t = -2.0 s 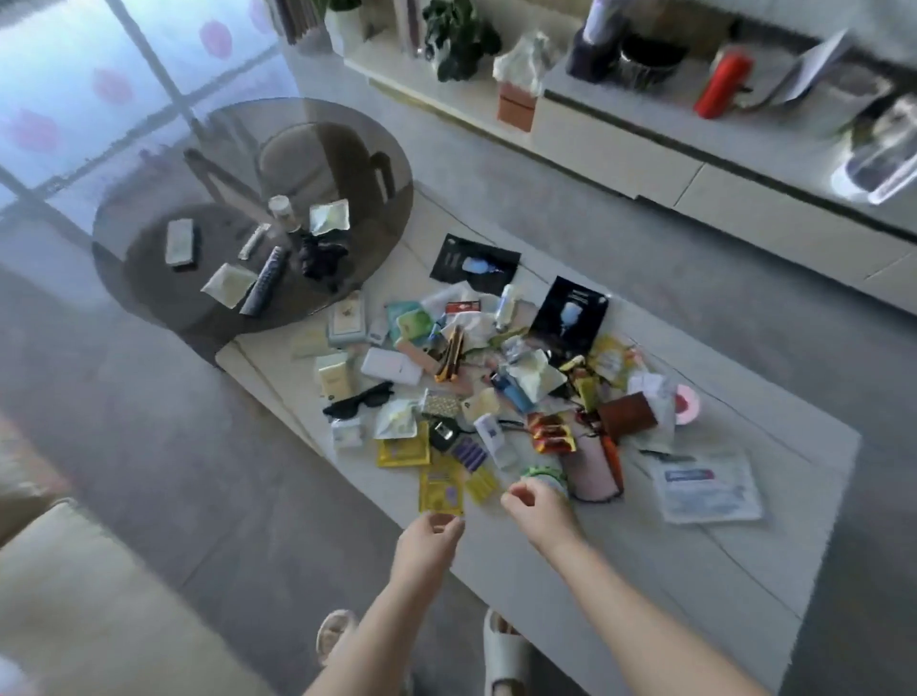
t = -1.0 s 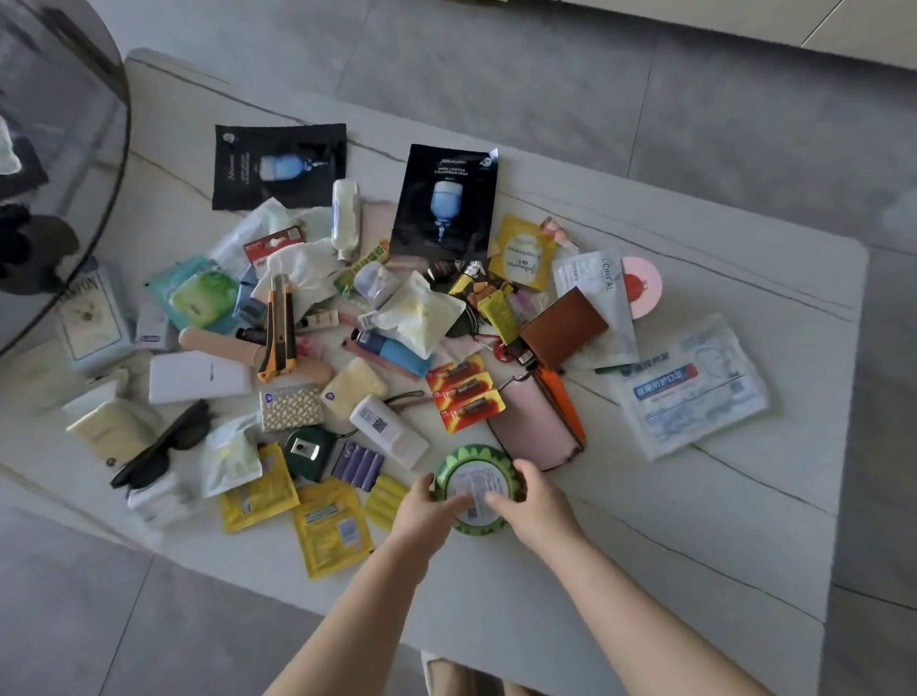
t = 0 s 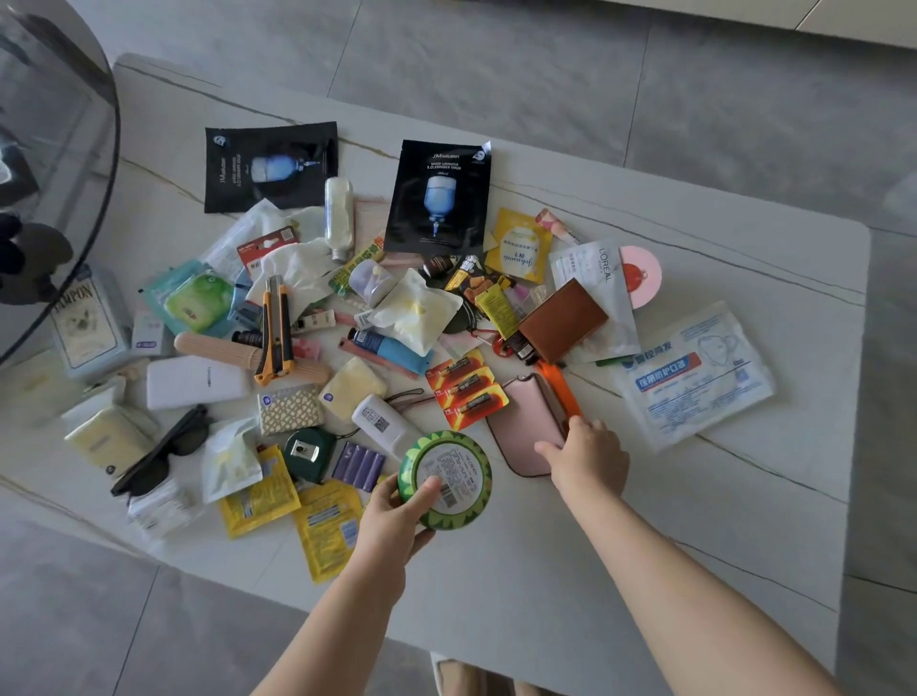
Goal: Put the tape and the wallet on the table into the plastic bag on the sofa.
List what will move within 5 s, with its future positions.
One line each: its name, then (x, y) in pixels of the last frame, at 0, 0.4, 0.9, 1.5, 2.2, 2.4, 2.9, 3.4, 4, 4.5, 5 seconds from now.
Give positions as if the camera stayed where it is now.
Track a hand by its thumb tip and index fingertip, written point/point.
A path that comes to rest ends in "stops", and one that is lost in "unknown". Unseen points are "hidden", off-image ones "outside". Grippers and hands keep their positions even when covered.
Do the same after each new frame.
green patterned tape roll: (446, 479) (447, 465) (486, 404) (470, 417) outside outside hidden hidden outside outside outside
pink zip wallet: (526, 426) (565, 463) (576, 452) (587, 445) (294, 640) outside hidden hidden outside outside outside
red and yellow battery pack: (467, 389) (467, 389) (444, 384) (425, 392) outside hidden hidden hidden outside outside outside
left hand: (439, 477)/(420, 470) (439, 455)/(424, 453) (482, 398)/(460, 410) (472, 407)/(455, 416) outside unknown
right hand: (541, 435)/(570, 432) (577, 470)/(591, 451) (590, 453)/(602, 439) (604, 439)/(616, 430) (305, 675)/(348, 570) outside unknown

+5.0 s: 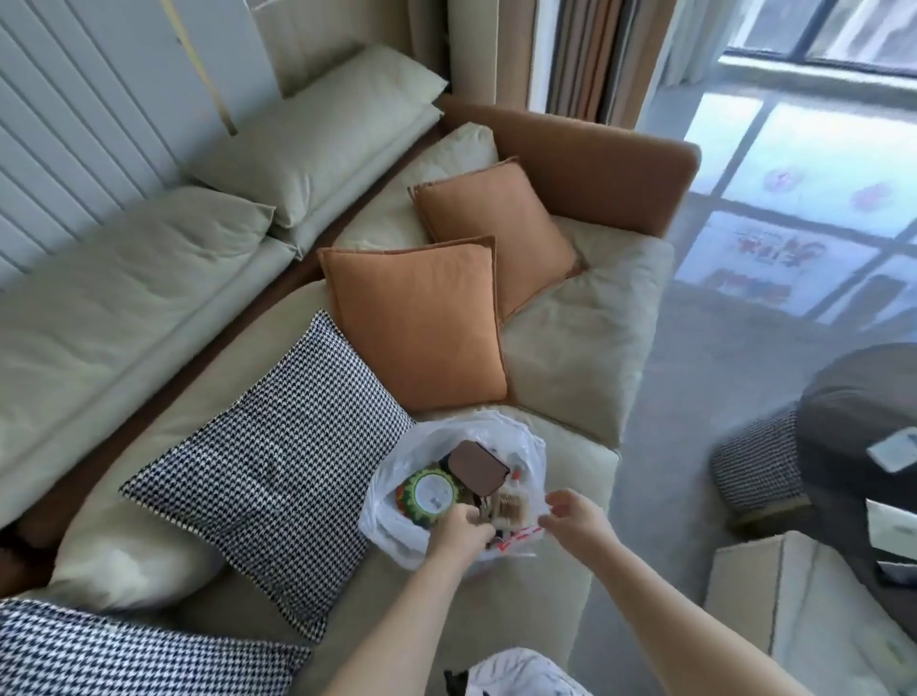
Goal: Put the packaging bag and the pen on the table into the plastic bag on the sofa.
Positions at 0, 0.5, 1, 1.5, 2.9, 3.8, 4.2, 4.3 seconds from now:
left hand: (491, 529)/(491, 519) (682, 657)/(659, 624) outside unknown
right hand: (540, 517)/(544, 500) (711, 670)/(719, 643) outside unknown

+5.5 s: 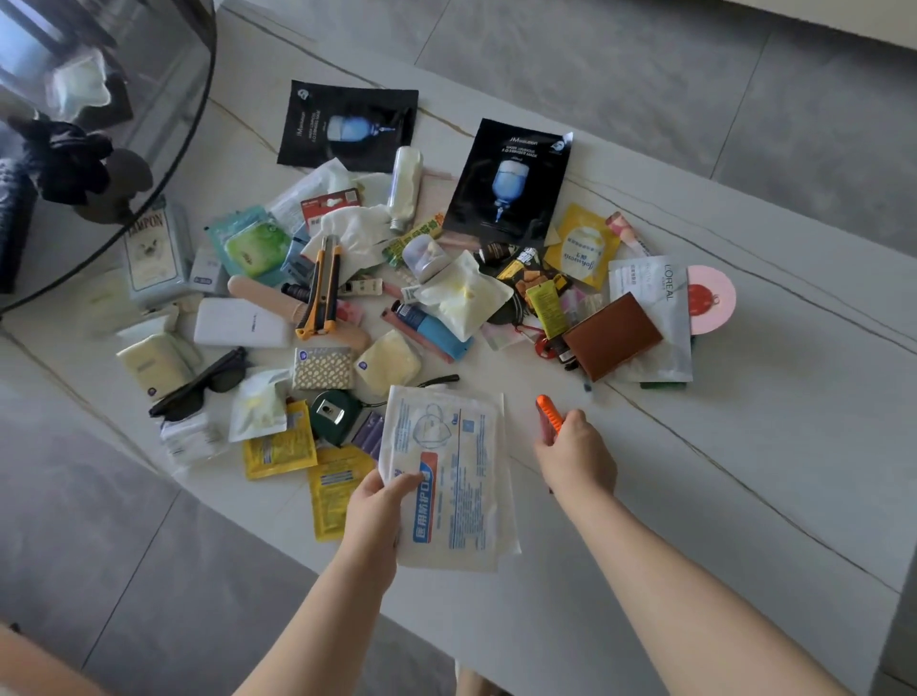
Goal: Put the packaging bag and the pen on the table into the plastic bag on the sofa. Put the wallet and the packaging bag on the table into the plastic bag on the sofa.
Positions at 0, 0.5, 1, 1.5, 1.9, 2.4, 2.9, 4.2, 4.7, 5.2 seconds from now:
white and blue mask package: (449, 476) (364, 568) hidden hidden hidden outside outside outside stops
orange pen: (552, 420) (555, 491) outside hidden hidden outside outside outside stops
slim pink stick packet: hidden (520, 484) outside hidden hidden outside hidden outside stops
left hand: (420, 475)/(415, 466) (339, 569)/(335, 553) unknown
right hand: (543, 430)/(562, 431) (508, 489)/(498, 478) unknown

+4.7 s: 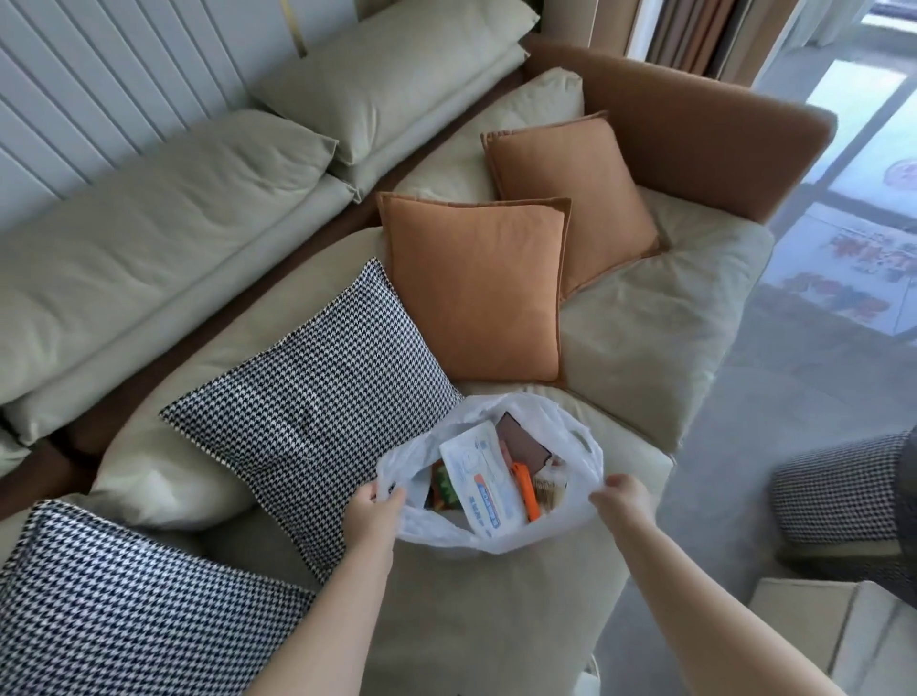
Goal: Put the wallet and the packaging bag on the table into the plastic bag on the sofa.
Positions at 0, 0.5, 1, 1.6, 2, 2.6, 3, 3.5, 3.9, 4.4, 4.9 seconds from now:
left hand: (400, 489)/(392, 486) (440, 475)/(402, 439) outside/(733, 685) unknown
right hand: (600, 505)/(596, 497) (620, 542)/(621, 541) outside unknown

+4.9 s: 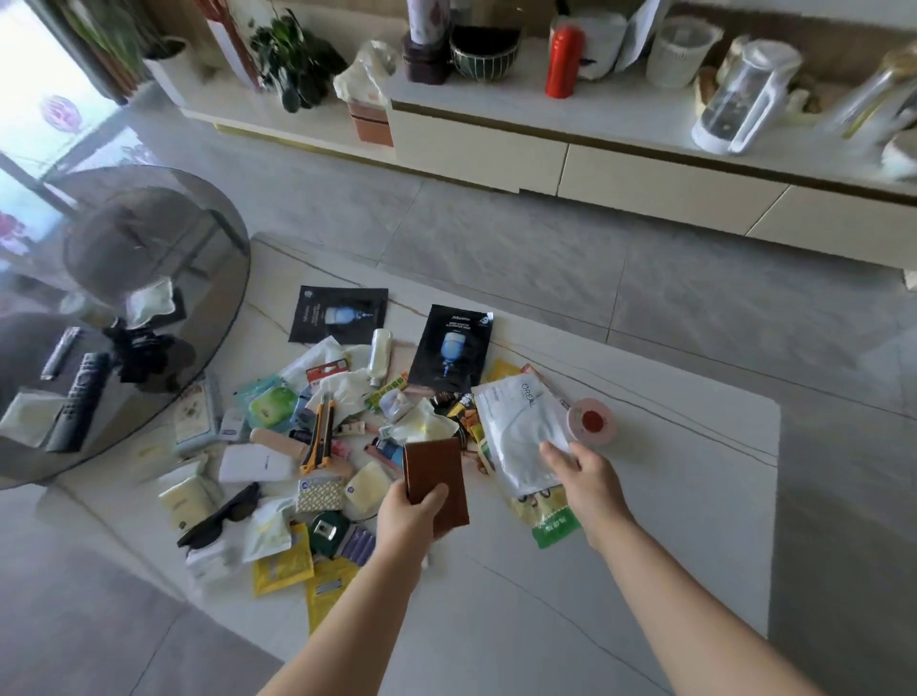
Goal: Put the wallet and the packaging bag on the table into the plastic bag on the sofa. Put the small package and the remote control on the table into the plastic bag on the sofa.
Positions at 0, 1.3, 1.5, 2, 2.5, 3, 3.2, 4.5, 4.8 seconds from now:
brown leather wallet: (436, 484) outside outside outside outside outside stops
white L'Oreal sachet: (524, 432) outside outside outside outside outside stops
green and yellow flat packet: (545, 517) outside outside outside hidden hidden hidden hidden hidden
right hand: (540, 441)/(551, 472) outside outside outside outside outside outside (390, 595)/(401, 580) (403, 557)/(417, 535)

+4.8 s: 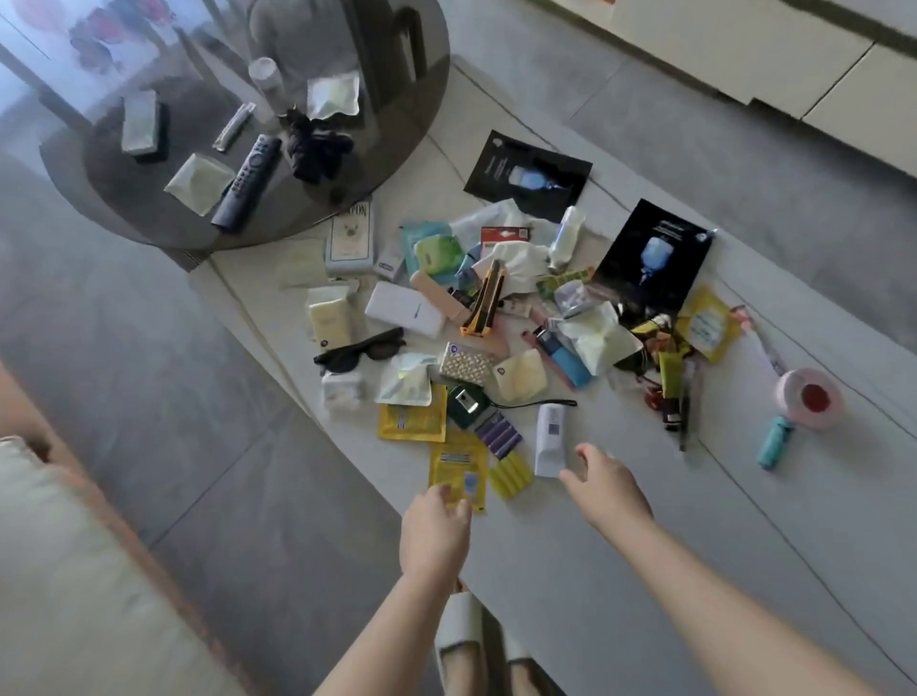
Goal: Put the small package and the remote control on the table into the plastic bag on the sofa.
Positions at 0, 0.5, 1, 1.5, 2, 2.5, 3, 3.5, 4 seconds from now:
small yellow sachet: (457, 471) (460, 468) (465, 501) (477, 497) (468, 489) (444, 529) outside hidden outside
small white remote control: (550, 439) (548, 433) (536, 481) (527, 495) (511, 496) (514, 532) outside hidden outside
yellow battery pack: (509, 475) (509, 475) (509, 475) (492, 472) (483, 476) (465, 507) outside hidden outside
left hand: (461, 496)/(446, 483) (467, 467)/(421, 453) (462, 497)/(456, 500) (479, 496)/(477, 488) (475, 476)/(477, 479) (457, 509)/(460, 505) outside unknown
right hand: (563, 464)/(575, 447) (525, 439)/(574, 408) (521, 459)/(528, 467) (502, 483)/(516, 482) (487, 481)/(496, 476) (458, 515)/(467, 492) outside outside outside

